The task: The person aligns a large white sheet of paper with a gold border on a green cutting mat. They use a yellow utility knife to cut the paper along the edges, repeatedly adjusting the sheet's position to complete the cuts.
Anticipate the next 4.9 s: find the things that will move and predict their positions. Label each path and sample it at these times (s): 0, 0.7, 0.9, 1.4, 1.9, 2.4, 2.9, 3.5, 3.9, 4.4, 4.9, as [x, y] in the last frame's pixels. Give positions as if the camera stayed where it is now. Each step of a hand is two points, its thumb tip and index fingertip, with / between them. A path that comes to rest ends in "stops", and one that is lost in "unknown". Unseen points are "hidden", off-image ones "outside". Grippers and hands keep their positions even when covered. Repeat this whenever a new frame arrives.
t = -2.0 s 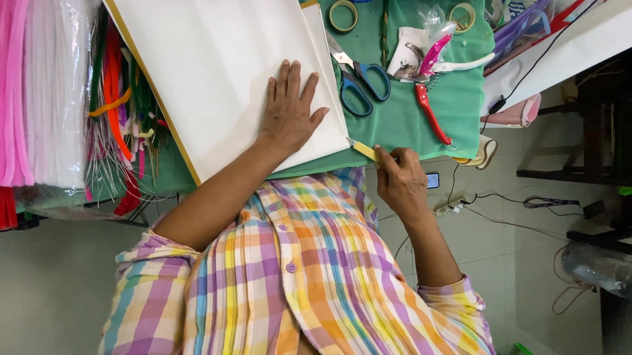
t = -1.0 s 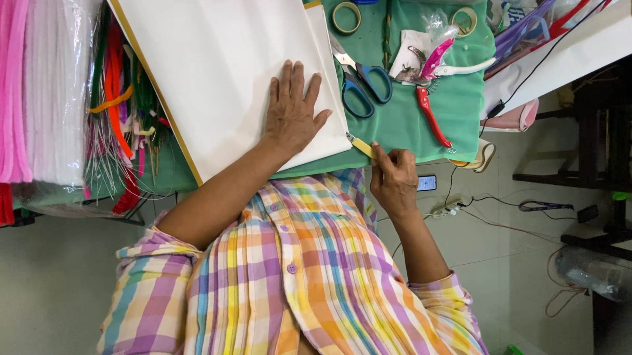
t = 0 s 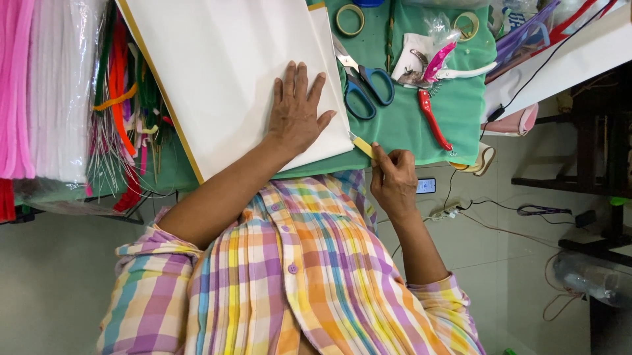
yellow utility knife: [370, 151] [366, 145] [364, 142] [360, 133] [363, 133] [364, 134] [364, 134] [364, 134] [364, 133] [357, 128] [357, 129]
blue-handled scissors: [358, 74] [358, 74] [358, 74] [358, 74] [358, 74] [355, 69] [360, 72] [402, 62] [392, 64] stops
right hand: [378, 159]/[376, 143] [373, 151]/[371, 134] [371, 147]/[369, 130] [367, 137]/[365, 122] [364, 131]/[372, 120] [364, 98]/[372, 74] [365, 100]/[371, 69] [398, 94]/[407, 73] [362, 141]/[369, 123] [365, 136]/[357, 119] [364, 136]/[357, 118]

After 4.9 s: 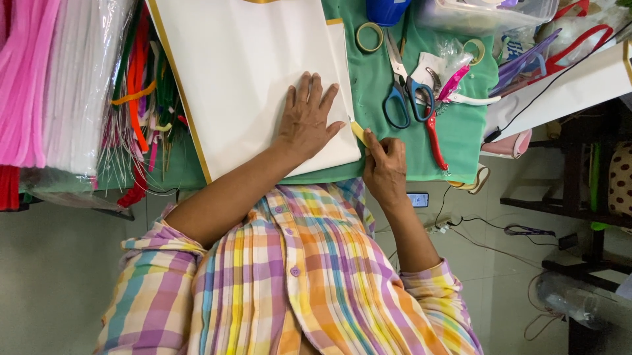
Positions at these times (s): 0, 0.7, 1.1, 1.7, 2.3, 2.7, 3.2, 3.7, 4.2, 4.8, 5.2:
yellow utility knife: [365, 140] [366, 137] [367, 138] [369, 136] [371, 133] [371, 132] [368, 126] [364, 121] [363, 118] [360, 112] [358, 108]
left hand: [342, 121]/[334, 86] [340, 118]/[335, 85] [338, 112]/[332, 83] [337, 112]/[332, 83] [336, 115]/[332, 84] [336, 115]/[332, 84] [336, 116]/[333, 84] [338, 116]/[332, 83] [341, 111]/[325, 68] [336, 110]/[327, 59] [330, 104]/[326, 57]
right hand: [371, 147]/[366, 129] [371, 145]/[367, 127] [373, 147]/[369, 129] [377, 145]/[370, 127] [381, 141]/[372, 125] [381, 139]/[371, 123] [378, 134]/[368, 117] [375, 131]/[367, 112] [374, 129]/[366, 110] [373, 123]/[364, 104] [370, 120]/[363, 98]

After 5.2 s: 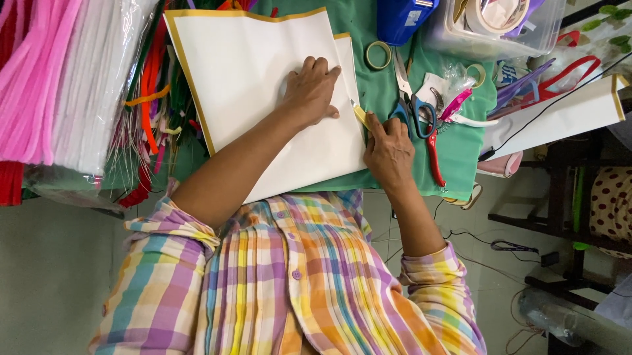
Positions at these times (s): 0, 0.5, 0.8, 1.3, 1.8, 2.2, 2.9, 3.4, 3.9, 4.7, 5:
white paper sheet with gold border: [265, 101] [265, 100] [264, 100] [267, 101] [267, 102] [268, 105] [272, 105] [273, 106] [273, 108] [275, 111] [276, 117]
yellow utility knife: [365, 121] [367, 122] [366, 118] [360, 104] [357, 90] [358, 89] [352, 73] [346, 53] [340, 37] [416, 84] [400, 81]
left hand: [337, 116]/[337, 70] [338, 116]/[335, 64] [337, 116]/[334, 64] [337, 116]/[333, 61] [338, 100]/[333, 58] [337, 96]/[327, 45] [336, 95]/[318, 34] [338, 96]/[319, 36] [337, 94]/[320, 33] [327, 68]/[308, 5] [302, 58]/[298, 4]
right hand: [375, 134]/[370, 113] [379, 134]/[372, 114] [377, 131]/[371, 110] [372, 116]/[366, 95] [368, 101]/[363, 82] [368, 102]/[363, 82] [362, 86]/[359, 64] [357, 66]/[353, 44] [349, 54]/[348, 27] [421, 94]/[428, 77] [400, 94]/[408, 75]

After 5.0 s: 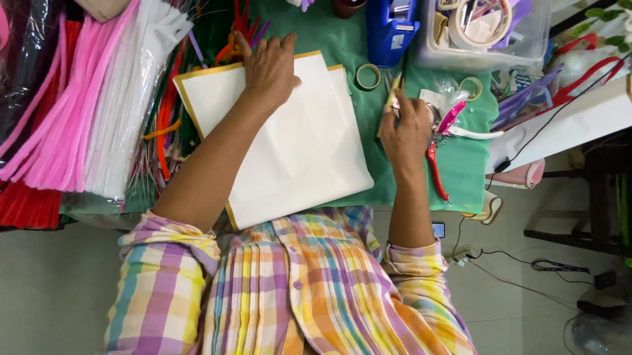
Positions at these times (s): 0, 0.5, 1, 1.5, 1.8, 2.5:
white paper sheet with gold border: [278, 138] [293, 163] [285, 188] [273, 198] [289, 198] [337, 170]
yellow utility knife: [392, 97] [379, 96] [379, 95] [412, 91] [414, 102] hidden
left hand: [299, 83]/[292, 37] [298, 167]/[298, 166] [234, 236]/[250, 230] [244, 278]/[257, 270] [239, 294]/[250, 284] [143, 282]/[165, 268]
right hand: [392, 108]/[399, 90] [366, 113]/[370, 97] [376, 130]/[378, 105] [389, 110]/[397, 106] [369, 114]/[378, 107] [499, 145]/[531, 132]

